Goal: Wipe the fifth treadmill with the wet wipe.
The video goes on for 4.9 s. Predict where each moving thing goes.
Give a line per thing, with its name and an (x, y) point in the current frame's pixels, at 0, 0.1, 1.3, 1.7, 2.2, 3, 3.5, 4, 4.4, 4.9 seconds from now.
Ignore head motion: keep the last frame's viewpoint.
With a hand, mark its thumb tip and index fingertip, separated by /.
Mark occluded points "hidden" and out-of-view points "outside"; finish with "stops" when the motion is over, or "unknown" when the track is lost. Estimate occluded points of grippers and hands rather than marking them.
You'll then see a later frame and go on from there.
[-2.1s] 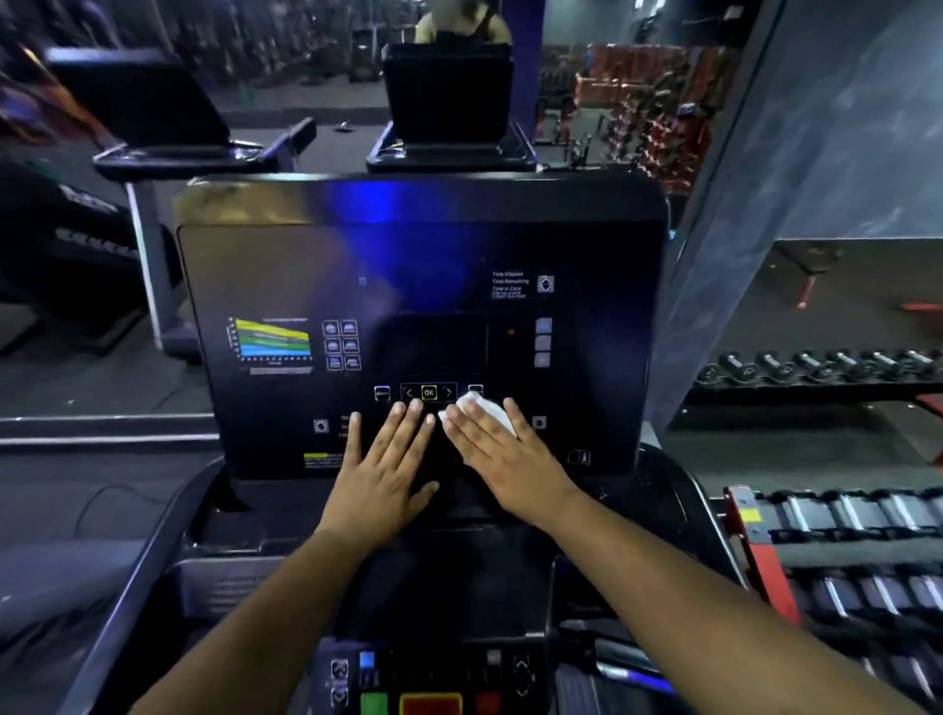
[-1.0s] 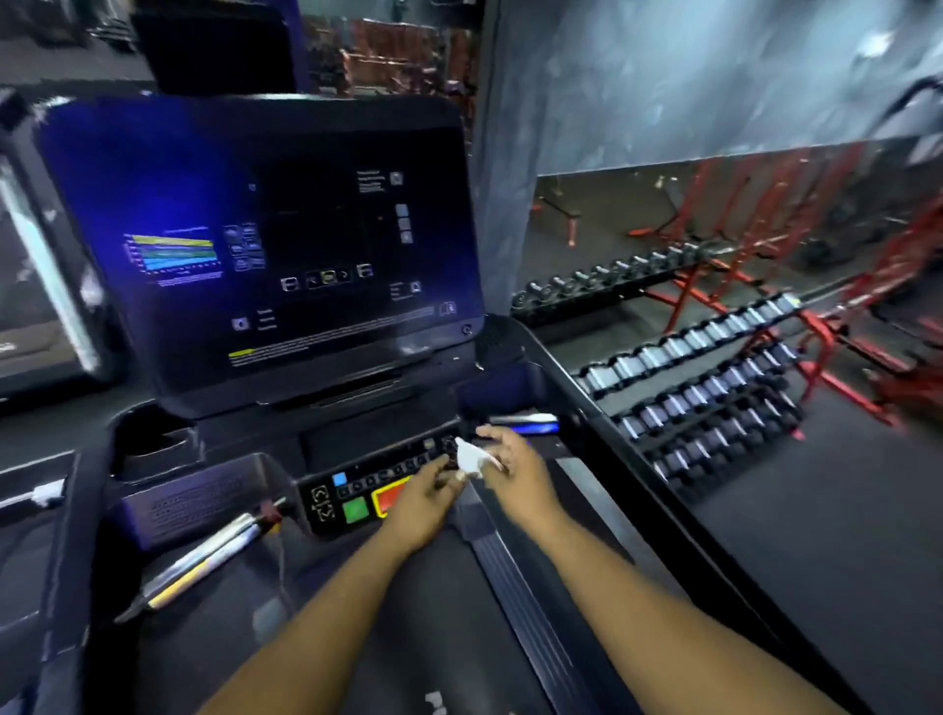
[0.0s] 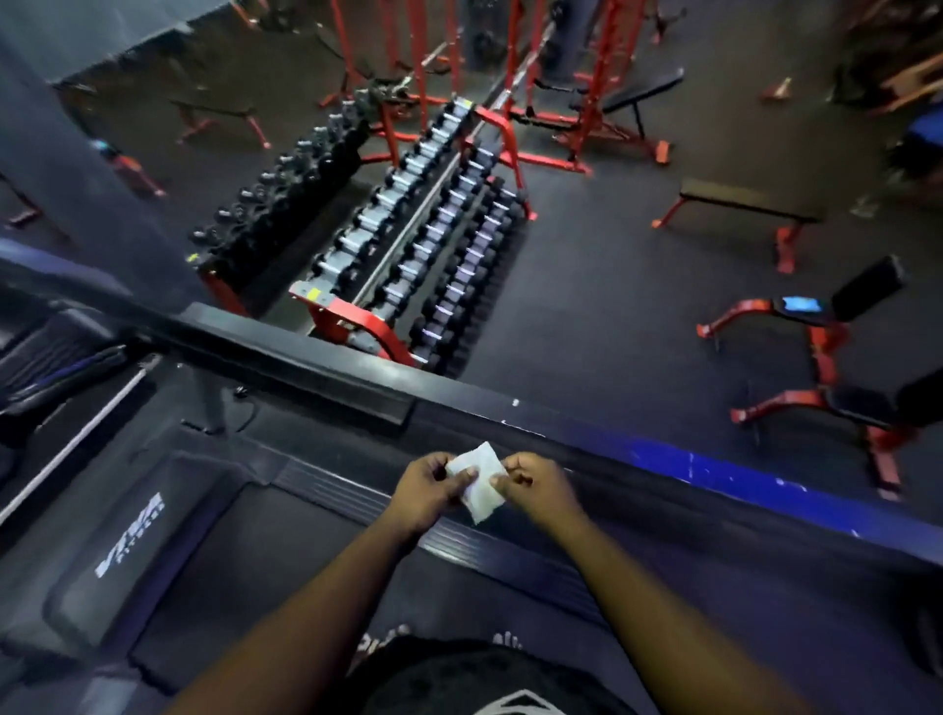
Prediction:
white wet wipe: (479, 481) (523, 473) (763, 437) (765, 385) (664, 317) (509, 279) (448, 283) (438, 300) (437, 291) (433, 354)
left hand: (474, 476)/(465, 481) (516, 475)/(504, 478) (739, 427)/(726, 433) (751, 373)/(733, 382) (660, 317)/(654, 315) (504, 264)/(504, 272) (456, 289)/(451, 290) (440, 298)/(434, 308) (424, 313)/(430, 291) (415, 366)/(416, 350)
right hand: (493, 483)/(495, 478) (537, 475)/(540, 473) (791, 456)/(796, 456) (779, 393)/(787, 383) (671, 316)/(671, 312) (514, 280)/(508, 269) (451, 272)/(448, 276) (422, 285)/(424, 287) (435, 286)/(432, 278) (428, 337)/(414, 357)

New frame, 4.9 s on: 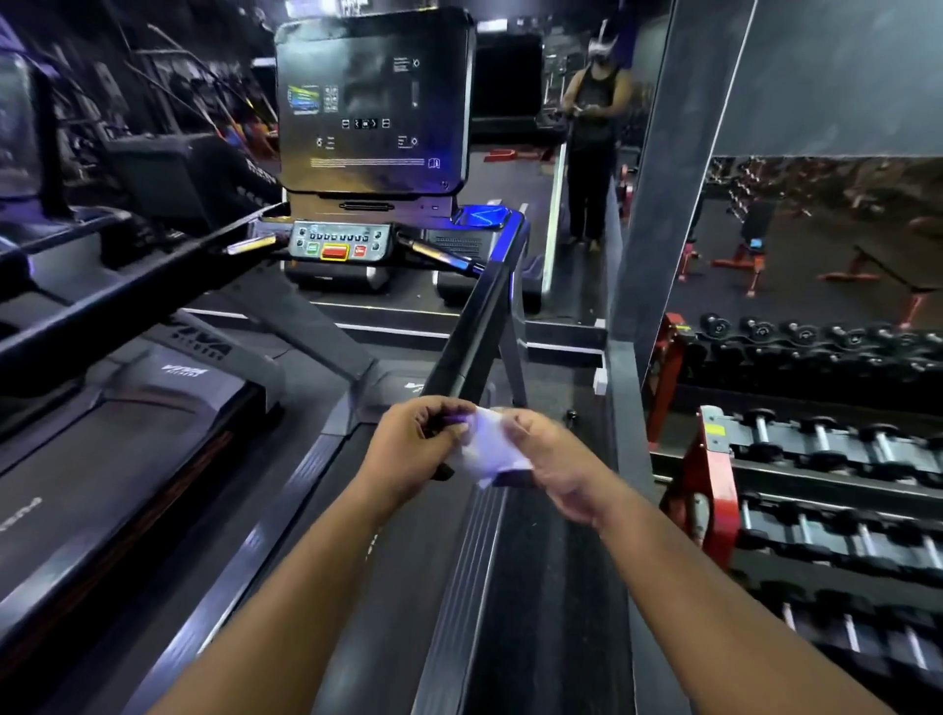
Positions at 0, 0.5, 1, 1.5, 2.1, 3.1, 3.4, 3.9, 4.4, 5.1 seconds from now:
white wet wipe: (491, 447) (415, 418) (439, 416) (456, 434) (467, 355) (463, 369) (471, 390) (472, 413) (467, 376) (452, 363)
left hand: (461, 427)/(475, 413) (387, 419)/(386, 389) (429, 395)/(412, 358) (432, 394)/(423, 361) (435, 397)/(418, 361) (437, 390)/(414, 349) (438, 394)/(422, 352) (444, 396)/(435, 364) (442, 398)/(425, 352) (452, 393)/(435, 348)
right hand: (498, 420)/(485, 430) (399, 457)/(403, 415) (418, 481)/(435, 418) (438, 482)/(457, 437) (448, 397)/(455, 355) (448, 398)/(465, 369) (452, 402)/(471, 381) (461, 432)/(445, 422) (431, 403)/(473, 367) (457, 433)/(438, 363)

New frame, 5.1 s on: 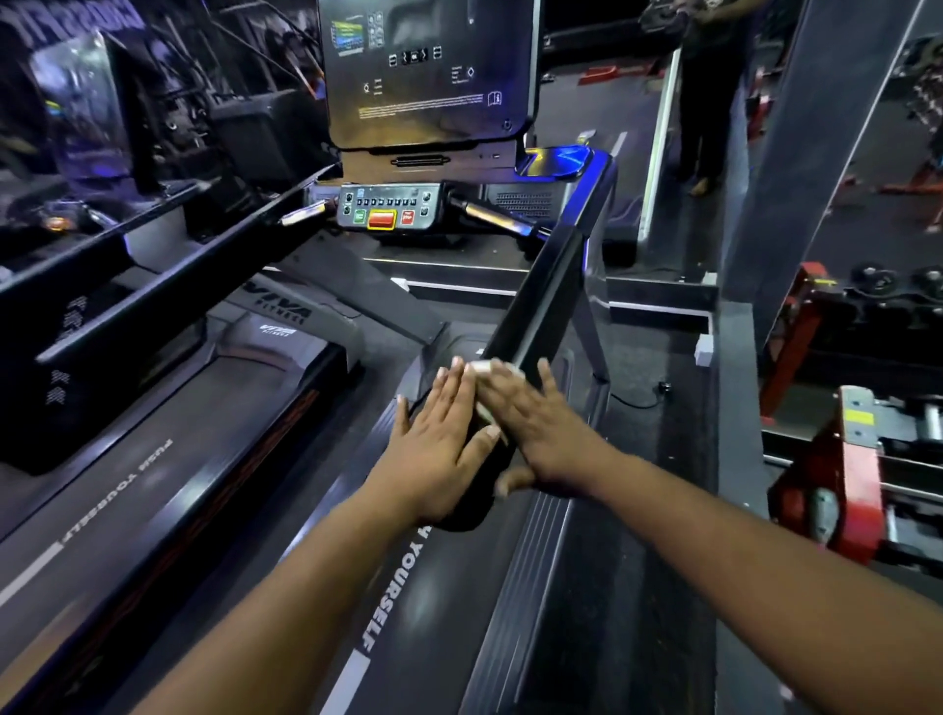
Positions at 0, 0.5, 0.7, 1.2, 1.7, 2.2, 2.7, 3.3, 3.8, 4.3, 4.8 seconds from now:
white wet wipe: (488, 383) (519, 332) (540, 318) (554, 367) (522, 345) (517, 335) (533, 304) (583, 223) (611, 214) (614, 208) (608, 187)
left hand: (486, 424)/(467, 362) (512, 390)/(489, 348) (518, 389)/(490, 347) (530, 391)/(498, 351) (533, 404)/(491, 347) (544, 393)/(494, 338) (559, 356)/(511, 312) (601, 284)/(552, 255) stops
right hand: (487, 484)/(475, 377) (525, 404)/(519, 319) (514, 368)/(534, 316) (525, 388)/(544, 367) (490, 395)/(514, 341) (523, 407)/(499, 335) (542, 378)/(524, 302) (572, 265)/(576, 221) (599, 213)/(607, 215) (615, 190)/(609, 218) (594, 180)/(601, 188)

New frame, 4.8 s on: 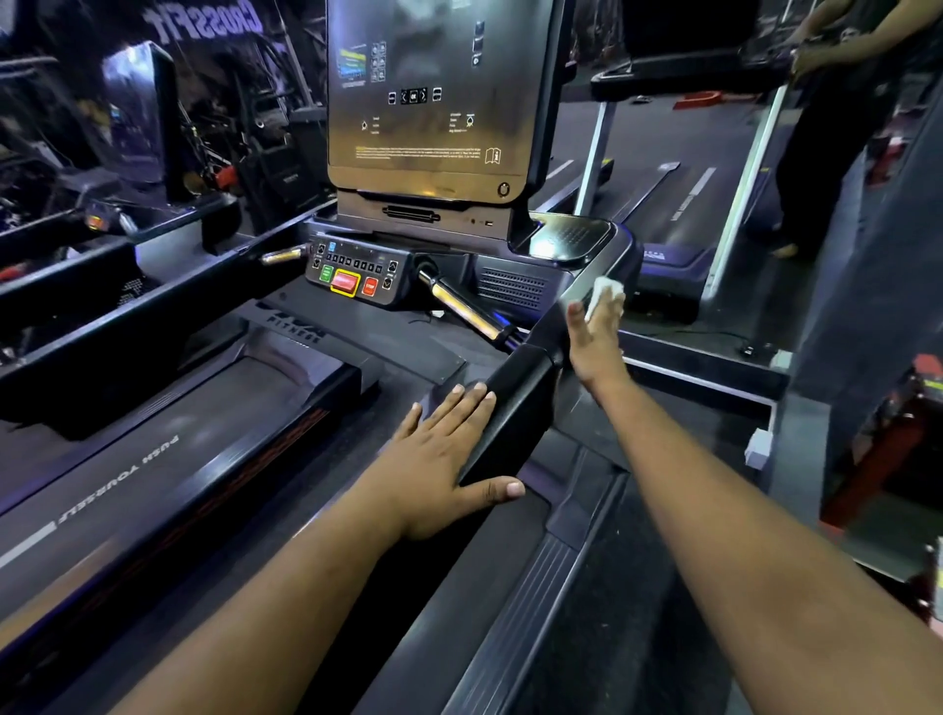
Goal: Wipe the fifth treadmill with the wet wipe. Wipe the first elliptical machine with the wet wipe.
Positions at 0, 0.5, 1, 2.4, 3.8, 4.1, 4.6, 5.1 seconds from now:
white wet wipe: (604, 296) (533, 339) (459, 422) (228, 713) hidden hidden hidden hidden
left hand: (517, 484)/(492, 391) (506, 491)/(475, 398) (414, 638)/(402, 476) outside/(239, 594) unknown
right hand: (572, 295)/(606, 286) (495, 368)/(511, 333) (416, 511)/(449, 401) outside/(240, 709) unknown

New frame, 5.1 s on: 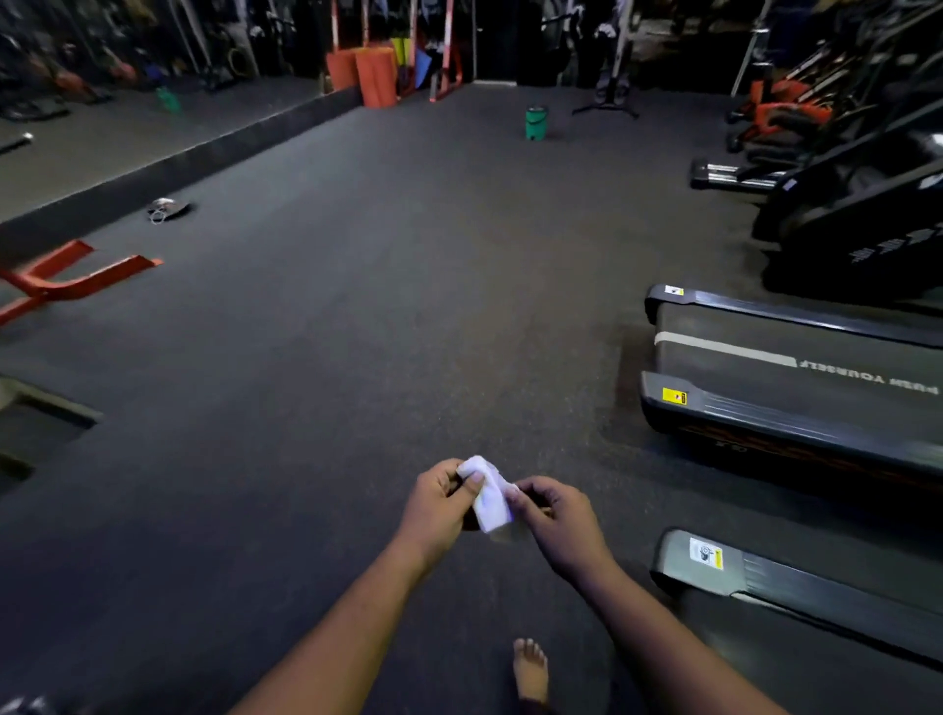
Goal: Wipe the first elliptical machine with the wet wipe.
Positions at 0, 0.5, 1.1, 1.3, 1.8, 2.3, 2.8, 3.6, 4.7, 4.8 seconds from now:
white wet wipe: (488, 494) (517, 315) (512, 174) (529, 160) (561, 133) (578, 105) (617, 90) (665, 66) (710, 54) (715, 54)
left hand: (479, 478)/(484, 481) (503, 291)/(512, 293) (506, 167)/(501, 170) (522, 156)/(518, 148) (551, 133)/(554, 125) (574, 100)/(573, 101) (613, 82)/(614, 84) (663, 62)/(664, 64) (711, 48)/(711, 51) (714, 50)/(714, 54)
right hand: (507, 492)/(505, 501) (532, 298)/(530, 294) (512, 165)/(512, 173) (531, 155)/(534, 154) (566, 129)/(568, 119) (585, 102)/(585, 99) (623, 85)/(622, 87) (669, 62)/(671, 64) (715, 50)/(718, 50) (718, 50)/(722, 49)

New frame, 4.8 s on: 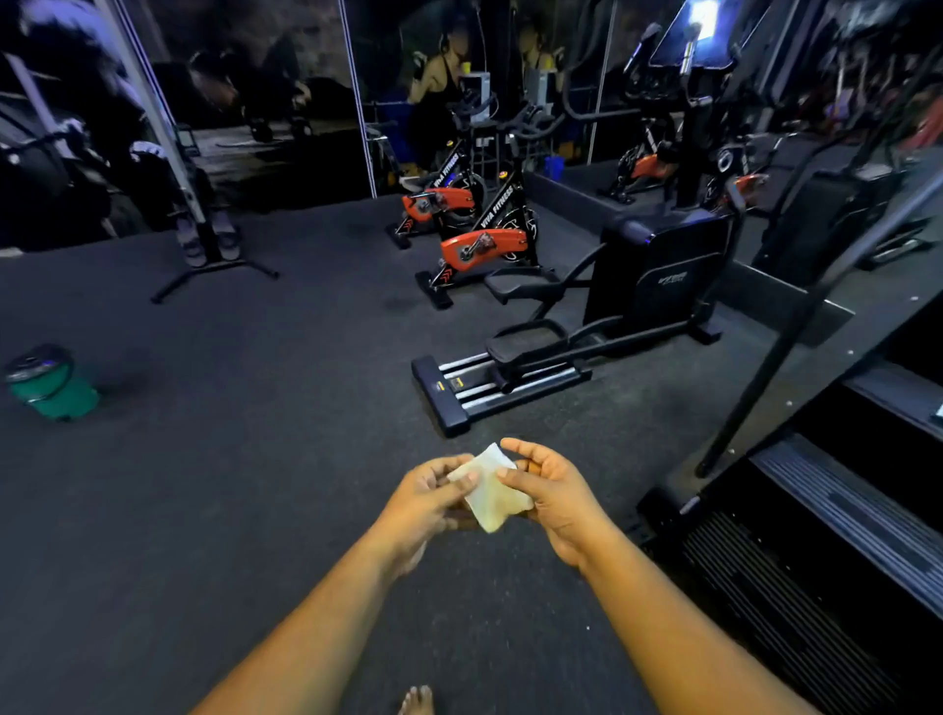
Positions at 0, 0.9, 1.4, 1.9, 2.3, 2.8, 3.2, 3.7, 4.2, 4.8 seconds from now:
white wet wipe: (489, 486) (575, 281) (612, 214) (660, 148) (720, 83) outside outside outside outside outside
left hand: (478, 476)/(478, 468) (568, 274)/(569, 275) (602, 210)/(604, 211) (649, 143)/(651, 140) (703, 83)/(708, 74) outside (764, 16)/outside (762, 15)/outside stops
right hand: (498, 475)/(501, 445) (588, 277)/(585, 282) (620, 210)/(618, 211) (668, 142)/(666, 141) (727, 81)/(725, 75) outside outside (776, 4)/outside outside outside

